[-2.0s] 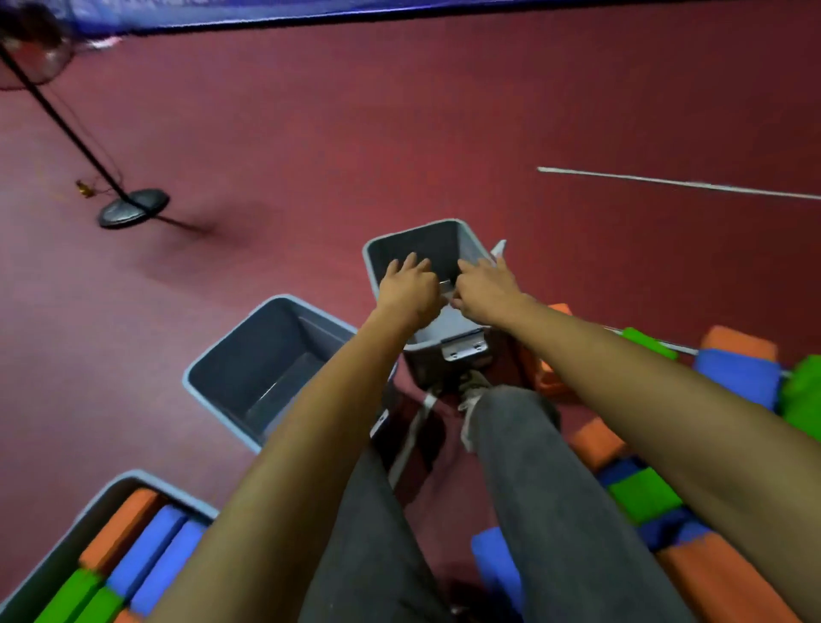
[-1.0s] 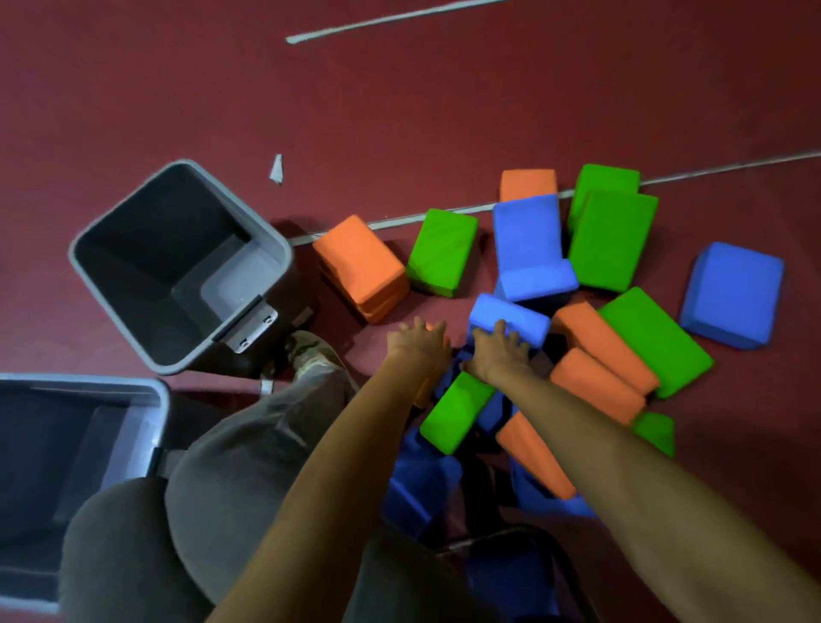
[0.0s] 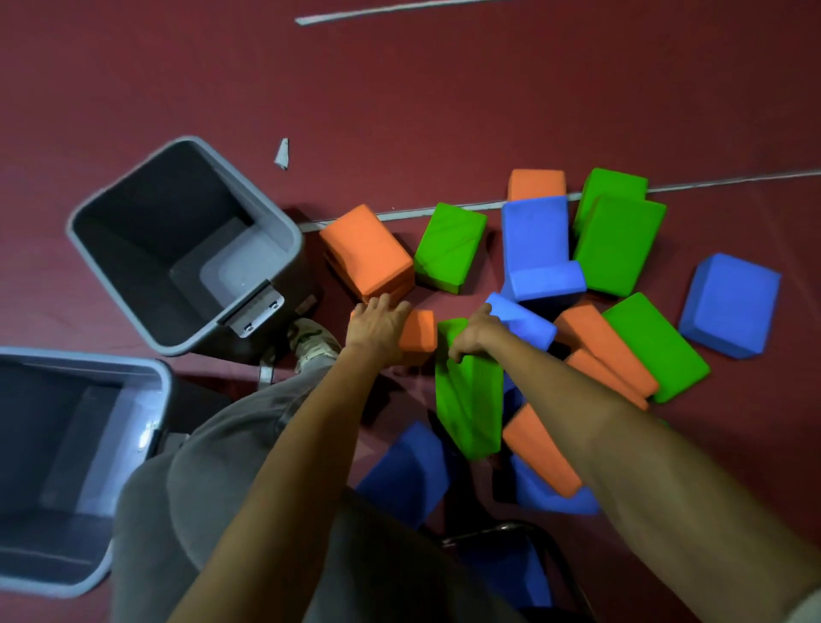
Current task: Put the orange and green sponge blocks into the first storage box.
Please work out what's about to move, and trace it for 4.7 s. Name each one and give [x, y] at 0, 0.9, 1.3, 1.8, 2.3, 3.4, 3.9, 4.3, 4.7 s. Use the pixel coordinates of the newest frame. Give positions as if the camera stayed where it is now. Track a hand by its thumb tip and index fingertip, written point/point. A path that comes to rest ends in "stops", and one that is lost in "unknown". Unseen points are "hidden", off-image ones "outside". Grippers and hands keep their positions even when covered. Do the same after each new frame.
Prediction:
orange sponge block: [403, 334] [128, 408] outside outside outside outside outside outside outside
green sponge block: [468, 389] [228, 363] outside outside outside outside outside outside outside
left hand: [413, 361]/[405, 309] [120, 415]/[113, 338] outside outside outside outside outside outside outside
right hand: [450, 362]/[492, 314] [261, 338]/[211, 298] outside outside outside outside outside outside outside

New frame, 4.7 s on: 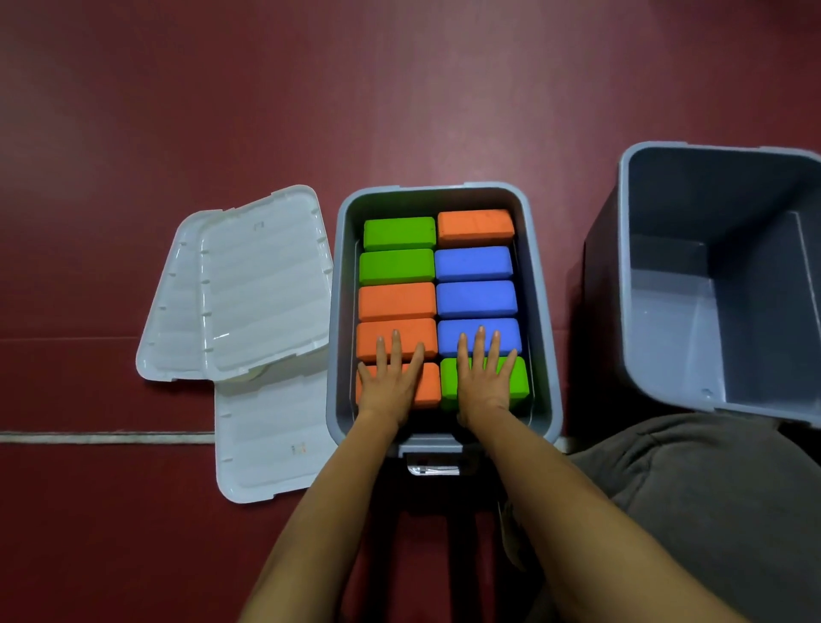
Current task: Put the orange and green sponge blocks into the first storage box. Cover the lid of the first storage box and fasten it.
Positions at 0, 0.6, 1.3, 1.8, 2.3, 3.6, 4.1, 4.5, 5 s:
large white box lid: [266, 283] [266, 283] [266, 283] [266, 283] [266, 283] [244, 274] [313, 139] [363, 97] [393, 228]
left hand: [398, 396]/[418, 342] [413, 407]/[413, 341] [348, 344]/[338, 311] [319, 324]/[319, 304] [347, 340]/[346, 346] [257, 316]/[261, 313] [299, 227]/[285, 227] [392, 105]/[372, 124] [267, 255]/[242, 228]
right hand: [462, 408]/[472, 335] [422, 395]/[466, 331] [351, 366]/[373, 320] [345, 355]/[371, 311] [346, 353]/[370, 309] [330, 345]/[346, 305] [268, 286]/[282, 277] unknown

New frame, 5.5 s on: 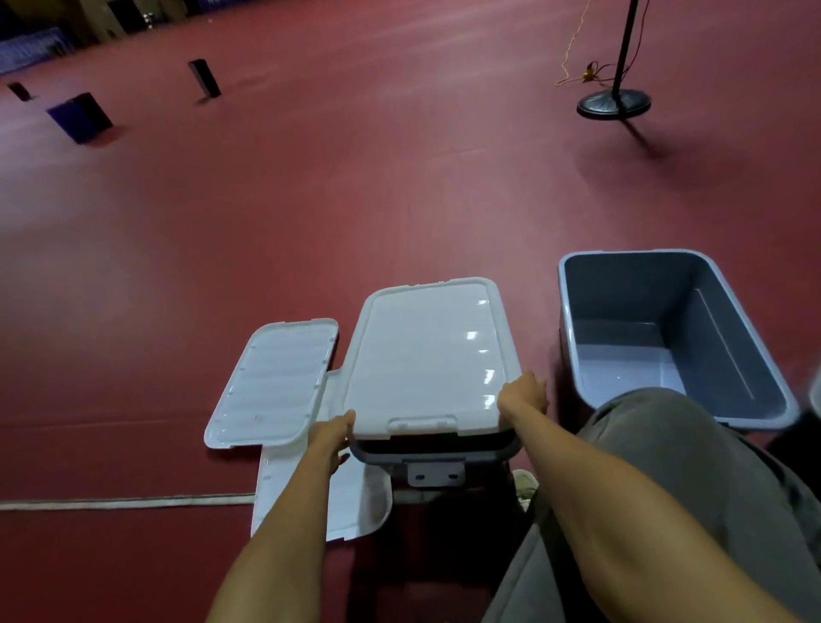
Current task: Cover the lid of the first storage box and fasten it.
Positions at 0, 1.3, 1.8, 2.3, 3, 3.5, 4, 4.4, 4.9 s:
left hand: [357, 417]/[345, 424] [369, 447]/[369, 462] [372, 443]/[374, 462] [424, 436]/[423, 464] [424, 453]/[426, 456] [405, 416]/[388, 422] [439, 328]/[431, 309] [444, 313]/[433, 294] [459, 318]/[435, 292]

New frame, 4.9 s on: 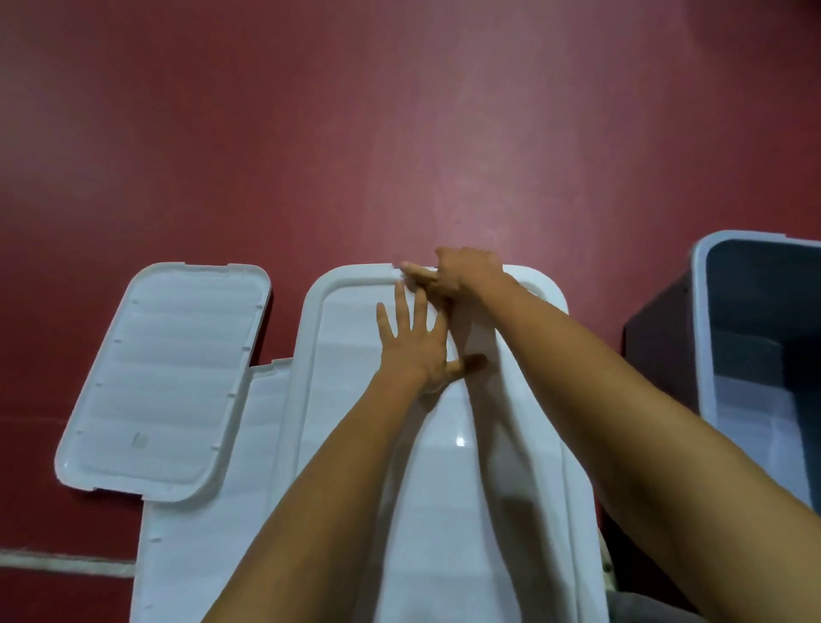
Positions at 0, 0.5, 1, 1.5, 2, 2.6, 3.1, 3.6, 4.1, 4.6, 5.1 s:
large white box lid: [434, 462] [435, 465] [436, 474] [437, 492] [422, 521] stops
left hand: [483, 354]/[438, 285] [485, 351]/[446, 300] [461, 346]/[426, 298] [451, 358]/[420, 305] [475, 439]/[443, 367] [426, 582]/[426, 482] outside/[355, 551] outside/[247, 606] outside/[187, 618] outside/[265, 599] outside
right hand: [410, 267]/[443, 274] [409, 273]/[436, 266] [408, 290]/[420, 275] [423, 322]/[438, 275] [426, 399]/[440, 333] [451, 552]/[436, 470] outside/[367, 548] outside outside outside outside

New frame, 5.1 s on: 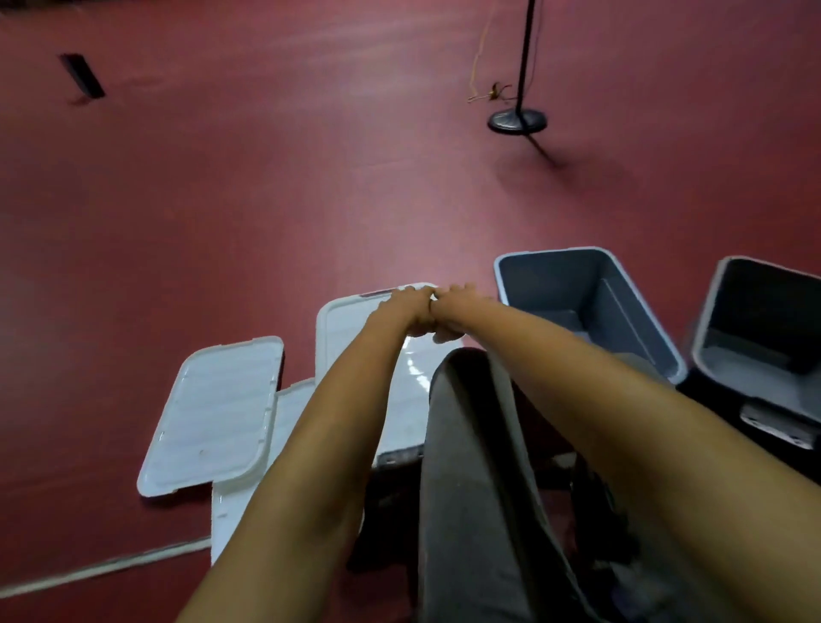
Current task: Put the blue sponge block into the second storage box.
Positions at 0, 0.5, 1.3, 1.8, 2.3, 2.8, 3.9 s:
left hand: [434, 329]/[435, 293] [661, 327]/[664, 288] outside outside outside outside outside
right hand: [442, 335]/[438, 308] [654, 332]/[666, 292] outside outside outside outside outside

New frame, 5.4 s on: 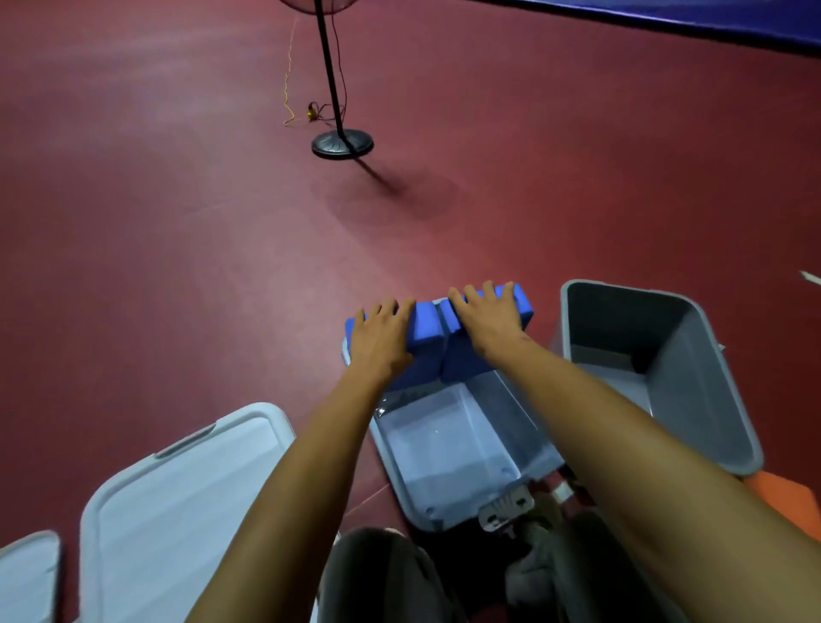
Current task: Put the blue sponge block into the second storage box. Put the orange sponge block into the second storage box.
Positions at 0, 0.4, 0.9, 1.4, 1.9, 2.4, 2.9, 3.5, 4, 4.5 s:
blue sponge block: [400, 344] [398, 346] [386, 357] [386, 370] [383, 369] [383, 362] stops
blue sponge block: [486, 331] [458, 322] [443, 335] [437, 346] [438, 343] [435, 339] [436, 339] [477, 369] stops
left hand: [402, 354]/[408, 308] [402, 351]/[400, 316] [392, 362]/[391, 327] [397, 373]/[390, 335] [392, 370]/[387, 335] [393, 361]/[392, 330] [407, 357]/[401, 320] [528, 365]/[516, 326] [779, 428]/[765, 395] outside
right hand: [484, 335]/[460, 293] [455, 327]/[442, 307] [442, 339]/[425, 313] [435, 343]/[419, 325] [440, 351]/[422, 322] [437, 341]/[419, 315] [438, 352]/[429, 318] [537, 368]/[526, 330] [769, 446]/[762, 394] outside

